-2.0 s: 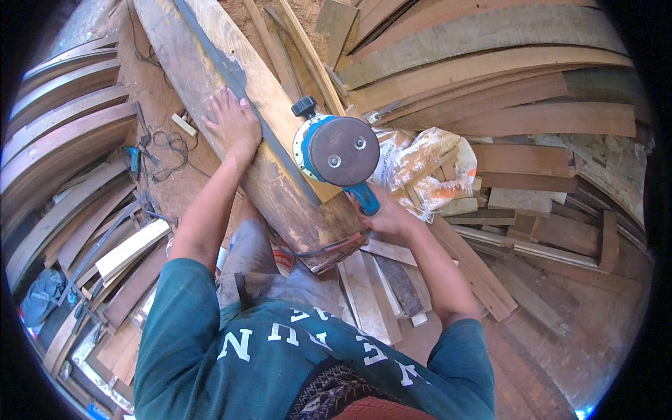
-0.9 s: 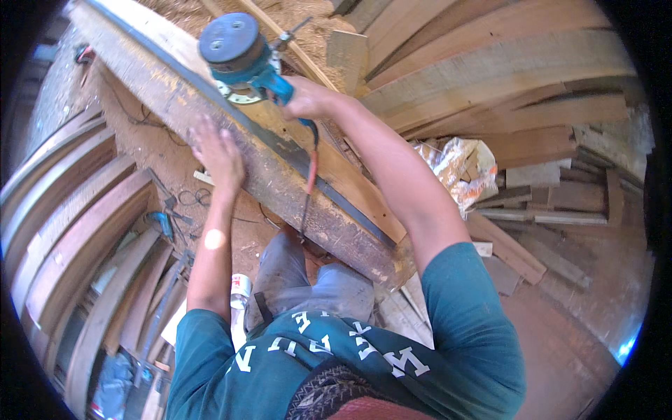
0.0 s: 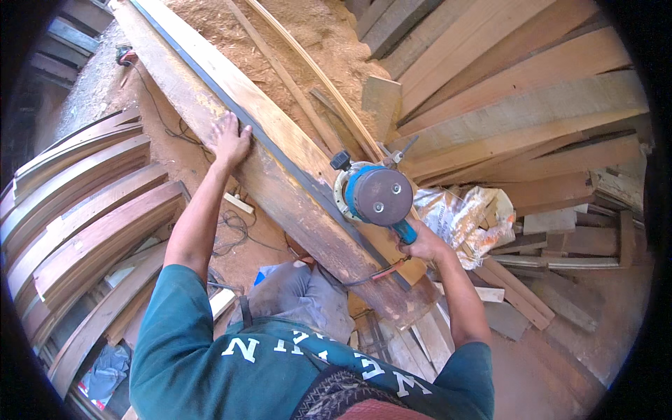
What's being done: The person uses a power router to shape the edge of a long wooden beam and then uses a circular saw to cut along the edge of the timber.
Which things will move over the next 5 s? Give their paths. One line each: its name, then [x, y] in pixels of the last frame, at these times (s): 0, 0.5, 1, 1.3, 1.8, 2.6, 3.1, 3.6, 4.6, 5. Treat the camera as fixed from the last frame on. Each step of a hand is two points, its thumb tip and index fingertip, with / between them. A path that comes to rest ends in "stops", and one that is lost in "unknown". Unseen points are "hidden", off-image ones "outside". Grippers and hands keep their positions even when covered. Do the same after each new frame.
blue power router: [376, 196] [316, 130] [270, 84] [277, 89] [229, 52] [176, 5] outside outside outside outside
left hand: [250, 127]/[232, 113] [255, 132]/[237, 118] [251, 130]/[244, 120] [198, 79]/[189, 79] [161, 95]/[152, 95] [124, 85]/[122, 89] [130, 18]/[127, 19] [134, 14]/[135, 7] [135, 18]/[136, 11] [136, 20]/[137, 12]
right hand: [399, 249]/[396, 234] [350, 191]/[343, 173] [305, 142]/[298, 124] [308, 146]/[303, 129] [254, 97]/[250, 84] [184, 29]/[184, 23] [162, 12]/[163, 7] [149, 2]/outside outside outside

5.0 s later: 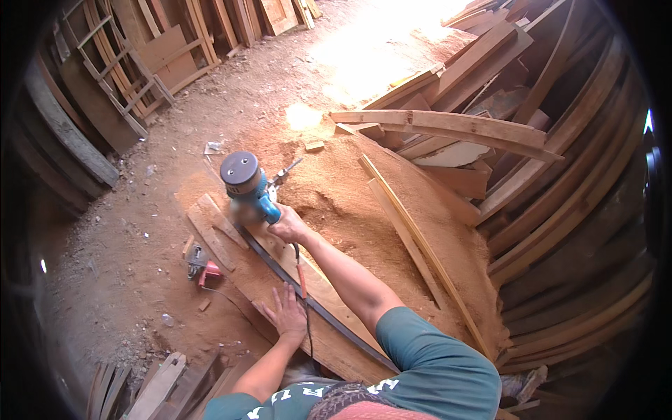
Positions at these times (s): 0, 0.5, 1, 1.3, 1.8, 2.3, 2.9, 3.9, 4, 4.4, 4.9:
blue power router: [248, 185] [423, 324] outside outside outside outside outside outside outside hidden hidden
left hand: [298, 306]/[290, 286] [288, 308]/[278, 289] [312, 379]/[305, 373] [385, 392]/[375, 389] outside [470, 415]/[485, 416] outside outside outside outside/[336, 415] outside
right hand: [271, 228]/[264, 211] [415, 364]/[421, 349] outside outside outside outside outside outside outside outside [444, 399]/[446, 391]

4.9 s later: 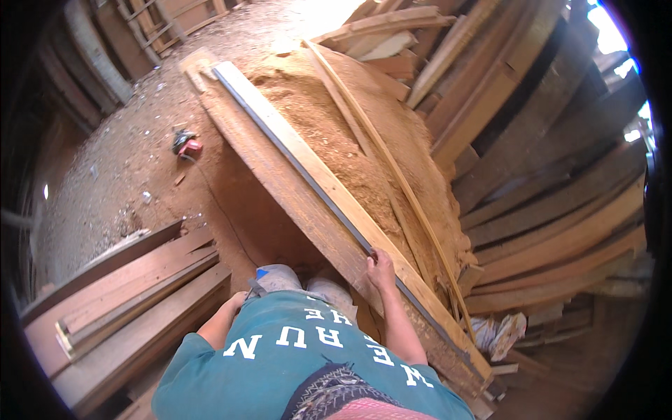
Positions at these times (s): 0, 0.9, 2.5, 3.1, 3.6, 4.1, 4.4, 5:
red circular saw: [187, 145] [187, 145] [187, 145] [186, 140] [148, 119] [169, 161] [184, 193] [184, 262]
left hand: [257, 299]/[254, 298] [236, 280]/[242, 286] [169, 189]/[165, 192] [162, 188]/[159, 191] [155, 197]/[159, 198] [147, 187]/[149, 188] [163, 176]/[174, 174] [236, 149]/[249, 146]
right hand: [370, 258]/[373, 248] [268, 194]/[265, 191] [185, 167]/[189, 167] [196, 162]/[191, 160] [157, 138]/[162, 137] [174, 188]/[185, 185] [187, 218]/[203, 215] [188, 269]/[198, 276]

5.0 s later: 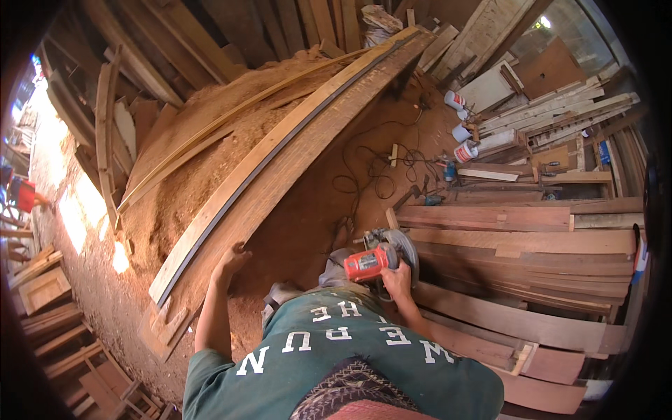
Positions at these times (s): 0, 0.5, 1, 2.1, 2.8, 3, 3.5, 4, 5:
red circular saw: [381, 260] [424, 215] [439, 167] [465, 84] [458, 37] [445, 33] [432, 30] [426, 27] [436, 22]
left hand: [249, 252]/[243, 242] [309, 190]/[289, 171] [306, 198]/[288, 179] [390, 90]/[378, 85] [399, 95]/[382, 90] [402, 96]/[383, 89] [408, 94]/[393, 91] [422, 82]/[412, 80] [410, 62]/[395, 55]
right hand: [384, 268]/[387, 261] [425, 227]/[427, 223] [440, 178]/[441, 176] [470, 94]/[468, 94] [462, 45]/[458, 42] [450, 39]/[446, 37] [436, 33]/[432, 31] [430, 30]/[427, 29] [440, 25]/[436, 25]

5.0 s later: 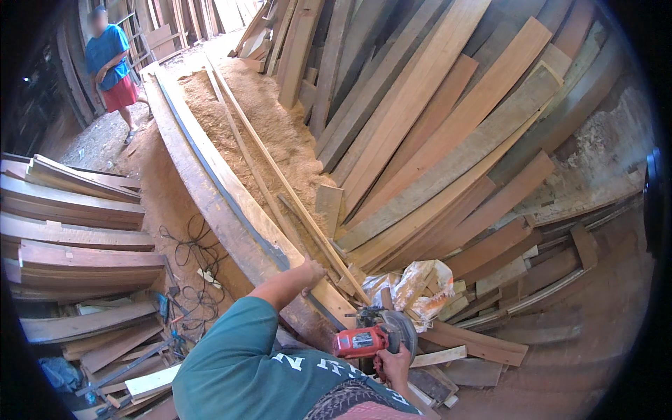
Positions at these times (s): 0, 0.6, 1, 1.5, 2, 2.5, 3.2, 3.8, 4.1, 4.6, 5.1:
red circular saw: [376, 335] [375, 331] [367, 329] [358, 326] [357, 327] [355, 327] [365, 333] stops
left hand: [308, 290]/[326, 272] [311, 288]/[329, 269] [307, 290]/[324, 269] [306, 290]/[322, 268] [298, 301]/[305, 279] [303, 290]/[307, 276] [302, 292]/[307, 276] [300, 303]/[307, 279] [298, 306]/[307, 279] unknown
right hand: [379, 350]/[383, 344] [378, 344]/[379, 335] [369, 342]/[373, 329] [361, 346]/[362, 332] [359, 344]/[361, 329] [359, 337]/[364, 327] [372, 346]/[375, 335] stops

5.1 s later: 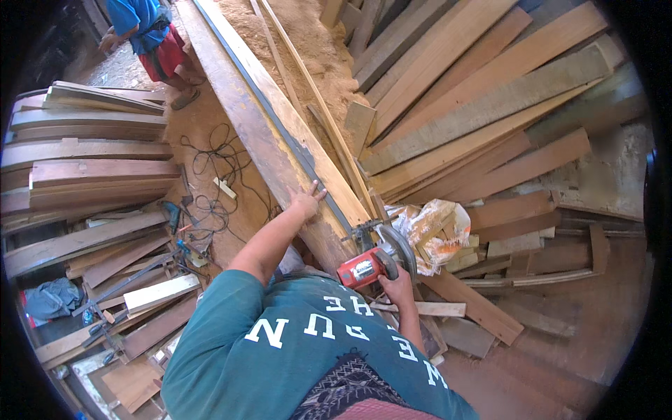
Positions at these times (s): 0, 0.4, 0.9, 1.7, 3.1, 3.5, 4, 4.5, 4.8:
red circular saw: [376, 259] [376, 256] [375, 257] [379, 260] [391, 258] [402, 267] [394, 265] [382, 248] [373, 240]
left hand: [311, 220]/[325, 191] [311, 220]/[327, 189] [314, 216]/[328, 189] [320, 208]/[328, 194] [310, 219]/[320, 193] [306, 222]/[321, 193] [310, 220]/[321, 188] [311, 211]/[321, 189] [313, 203]/[321, 188]
right hand: [379, 277]/[384, 265] [380, 273]/[384, 264] [379, 274]/[384, 262] [383, 288]/[386, 277] [397, 267]/[402, 261] [404, 277]/[412, 271] [398, 275]/[403, 267] [383, 258]/[390, 249] [378, 250]/[382, 242]

